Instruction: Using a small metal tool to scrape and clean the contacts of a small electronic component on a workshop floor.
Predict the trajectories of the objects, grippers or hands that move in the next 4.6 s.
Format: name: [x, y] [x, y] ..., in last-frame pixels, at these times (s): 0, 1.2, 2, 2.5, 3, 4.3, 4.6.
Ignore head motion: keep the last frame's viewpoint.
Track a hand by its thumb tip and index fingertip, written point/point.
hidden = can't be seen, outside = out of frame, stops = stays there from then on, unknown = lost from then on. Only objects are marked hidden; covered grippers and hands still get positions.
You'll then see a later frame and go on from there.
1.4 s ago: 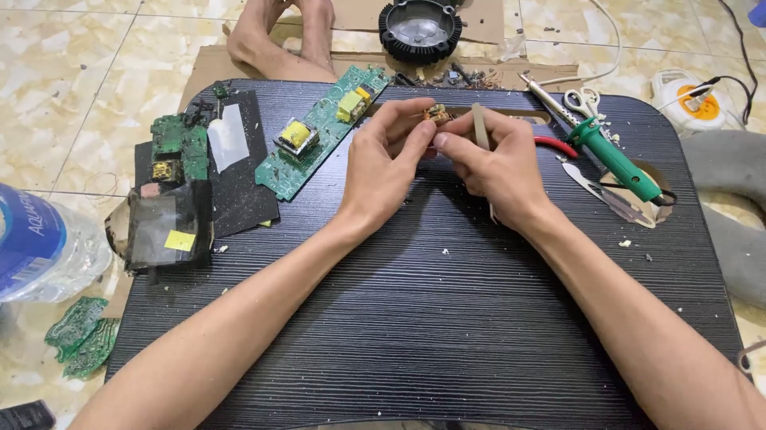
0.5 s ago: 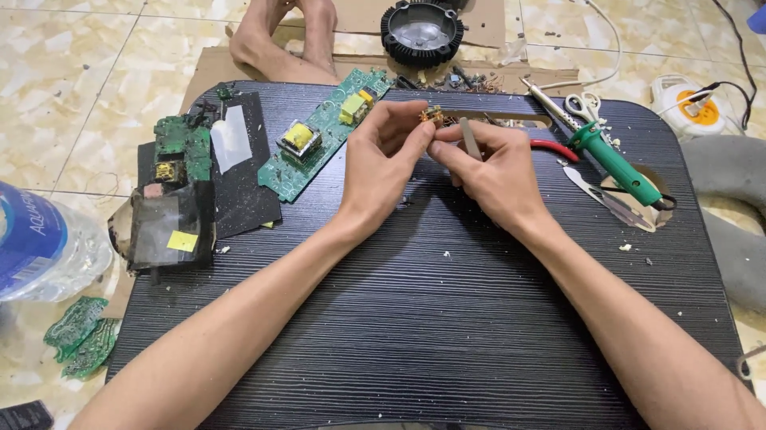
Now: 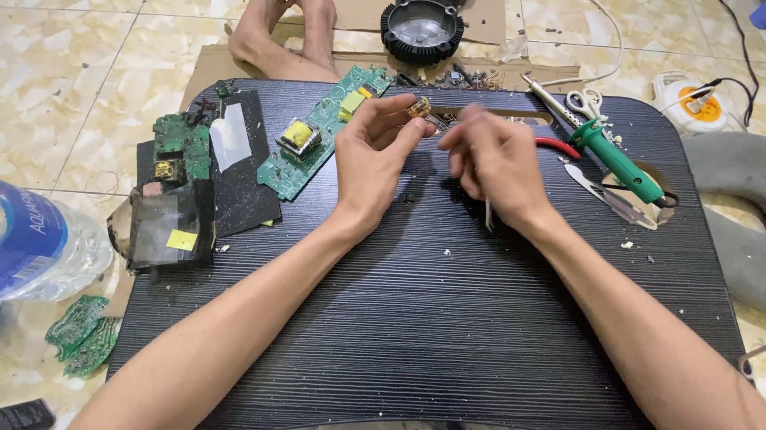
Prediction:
small copper-wound transformer: [420, 107] [426, 118] [422, 120] [426, 117] [431, 118] [418, 113] [420, 116]
curved metal tweezers: [485, 173] [500, 116] [492, 127] [496, 116] [496, 115] [499, 122] [496, 125]
left hand: [421, 124]/[412, 97] [433, 133]/[420, 110] [434, 135]/[420, 117] [434, 132]/[420, 114] [431, 129]/[423, 115] [412, 112]/[412, 108] [417, 117]/[415, 105]
right hand: [466, 114]/[444, 145] [472, 115]/[483, 105] [457, 127]/[466, 118] [474, 112]/[485, 105] [489, 110]/[497, 104] [475, 121]/[482, 116] [460, 118]/[471, 113]

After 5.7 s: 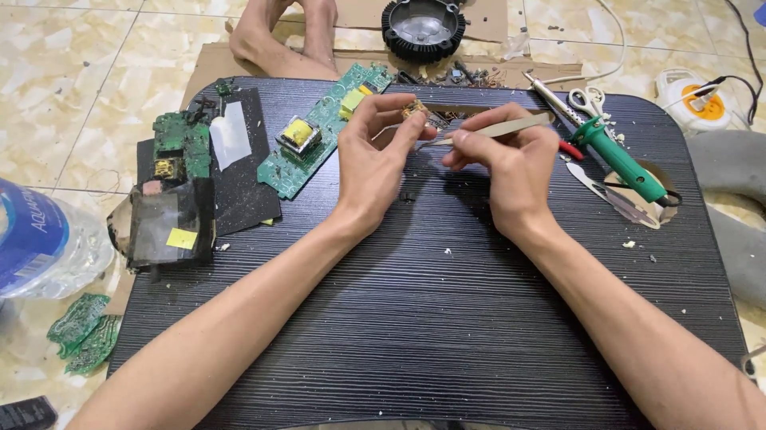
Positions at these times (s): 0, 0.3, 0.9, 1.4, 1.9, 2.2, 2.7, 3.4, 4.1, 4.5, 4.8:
small copper-wound transformer: [415, 109] [419, 110] [424, 114] [426, 108] [431, 118] [440, 123] [434, 119] [422, 108] [427, 115] [428, 118] [432, 122]
curved metal tweezers: [488, 131] [499, 131] [500, 133] [502, 131] [495, 134] [497, 133] [504, 130] [519, 118] [500, 122] stops
left hand: [423, 115]/[416, 95] [427, 117]/[419, 96] [429, 122]/[424, 99] [422, 117]/[427, 99] [432, 129]/[430, 102] [442, 137]/[441, 109] [436, 135]/[433, 104] [420, 120]/[421, 93] [423, 127]/[426, 101] [425, 131]/[428, 103] [423, 134]/[431, 106]
right hand: [459, 133]/[466, 128] [479, 127]/[486, 124] [488, 129]/[495, 125] [490, 127]/[494, 121] [482, 132]/[489, 127] [494, 129]/[497, 125] [496, 129]/[497, 125] [503, 107]/[513, 109] [471, 119]/[490, 110] [478, 116]/[495, 110] [473, 123]/[491, 107]

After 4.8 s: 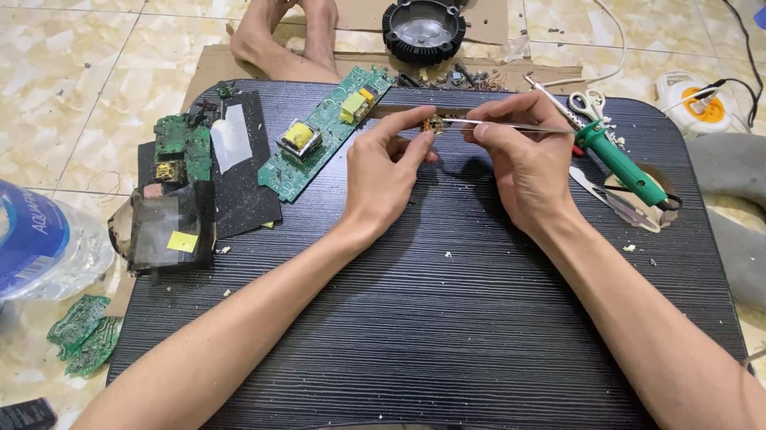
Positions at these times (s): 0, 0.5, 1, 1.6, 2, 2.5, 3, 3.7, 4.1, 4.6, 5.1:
left hand: [425, 137]/[433, 109] [429, 141]/[436, 113] [431, 141]/[437, 115] [437, 145]/[439, 119] [440, 147]/[437, 119] [442, 147]/[434, 118] [440, 134]/[432, 115] [444, 134]/[435, 117] [436, 128]/[428, 112] [442, 134]/[433, 116] [428, 120]/[424, 102]
right hand: [475, 126]/[493, 110] [471, 128]/[492, 111] [474, 126]/[493, 111] [473, 129]/[489, 112] [475, 130]/[492, 110] [472, 131]/[484, 116] [471, 127]/[487, 114] [466, 118]/[483, 110] [490, 112]/[501, 110] [476, 112]/[489, 106] [465, 136]/[469, 128]

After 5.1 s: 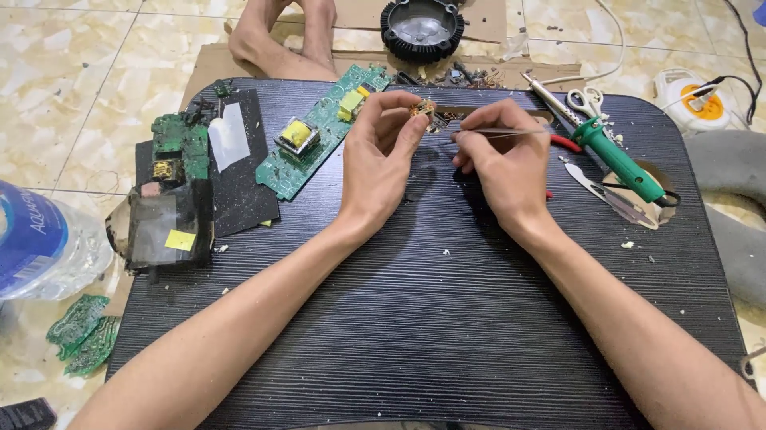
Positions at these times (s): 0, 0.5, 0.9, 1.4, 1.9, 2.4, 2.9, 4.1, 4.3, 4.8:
small copper-wound transformer: [423, 109] [431, 116] [429, 113] [442, 117] [437, 117] [438, 118] [446, 118] [440, 121] stops
curved metal tweezers: [496, 133] [515, 127] [476, 123] [473, 123] [461, 132] [479, 125] [470, 127] [520, 110] [517, 110] [510, 113]
left hand: [424, 117]/[420, 99] [435, 122]/[426, 103] [432, 120]/[425, 101] [447, 128]/[435, 111] [439, 126]/[426, 116] [438, 127]/[425, 114] [451, 133]/[437, 110] [442, 136]/[435, 115] [438, 135]/[439, 111] [435, 136]/[434, 113]
right hand: [462, 133]/[466, 126] [477, 126]/[476, 120] [451, 136]/[446, 125] [443, 131]/[446, 128] [434, 141]/[436, 135] [443, 145]/[448, 138] [433, 137]/[440, 139] [471, 116]/[478, 104] [468, 117]/[472, 105] [452, 120]/[466, 106]

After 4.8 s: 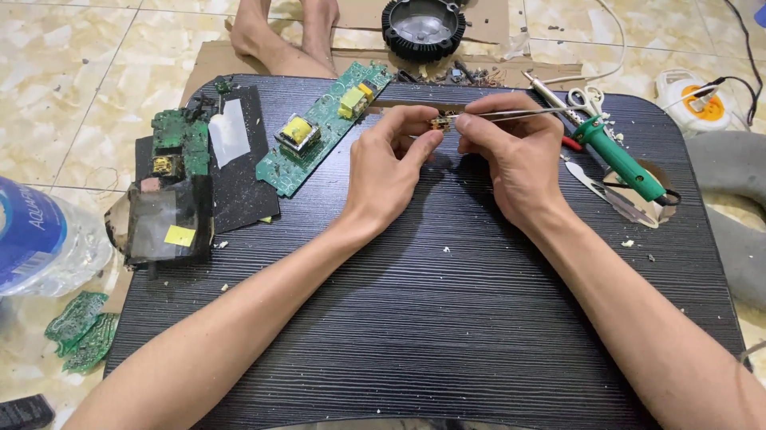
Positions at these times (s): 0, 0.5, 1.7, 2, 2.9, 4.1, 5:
small copper-wound transformer: [440, 123] [440, 122] [437, 113] [430, 113] [444, 128] [421, 110] [441, 111]
curved metal tweezers: [512, 113] [504, 112] [518, 122] [508, 118] [521, 118] [507, 113] [502, 125]
left hand: [437, 135]/[436, 113] [434, 135]/[434, 115] [434, 118]/[427, 113] [424, 115]/[422, 111] [441, 131]/[438, 129] [415, 113]/[414, 110] [440, 118]/[435, 108]
right hand: [454, 120]/[468, 105] [446, 121]/[460, 108] [459, 107]/[471, 100] [462, 114]/[472, 103] [455, 100]/[473, 91] [462, 116]/[467, 106] [437, 132]/[443, 120]

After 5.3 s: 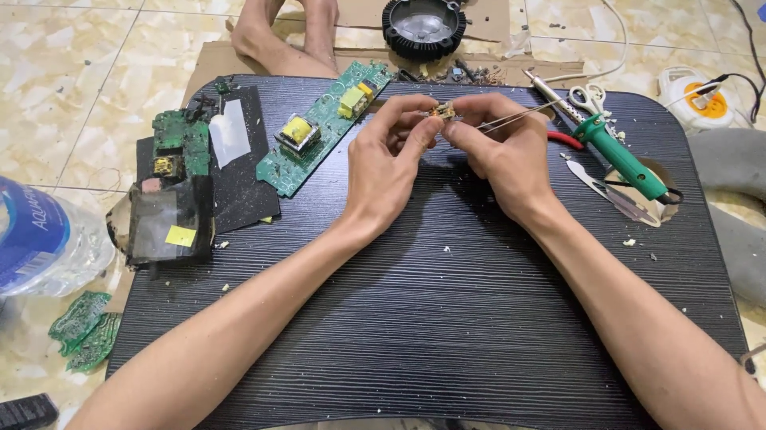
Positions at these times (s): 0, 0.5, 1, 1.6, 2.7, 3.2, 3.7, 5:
small copper-wound transformer: [443, 111] [439, 112] [439, 117] [436, 126] [438, 126] [438, 120] [437, 119] [430, 116]
curved metal tweezers: [503, 123] [499, 125] [503, 124] [509, 115] [506, 116] [507, 130] [514, 125] [550, 107]
left hand: [441, 120]/[438, 106] [430, 120]/[433, 101] [433, 127]/[433, 104] [434, 135]/[434, 117] [435, 138]/[435, 122] [439, 129]/[432, 125] [436, 129]/[430, 124] [424, 125]/[420, 120]
right hand: [449, 128]/[454, 104] [442, 125]/[444, 99] [447, 130]/[448, 104] [469, 112]/[474, 101] [450, 122]/[462, 110] [440, 123]/[454, 111] [448, 116]/[463, 103] [544, 82]/[505, 130]

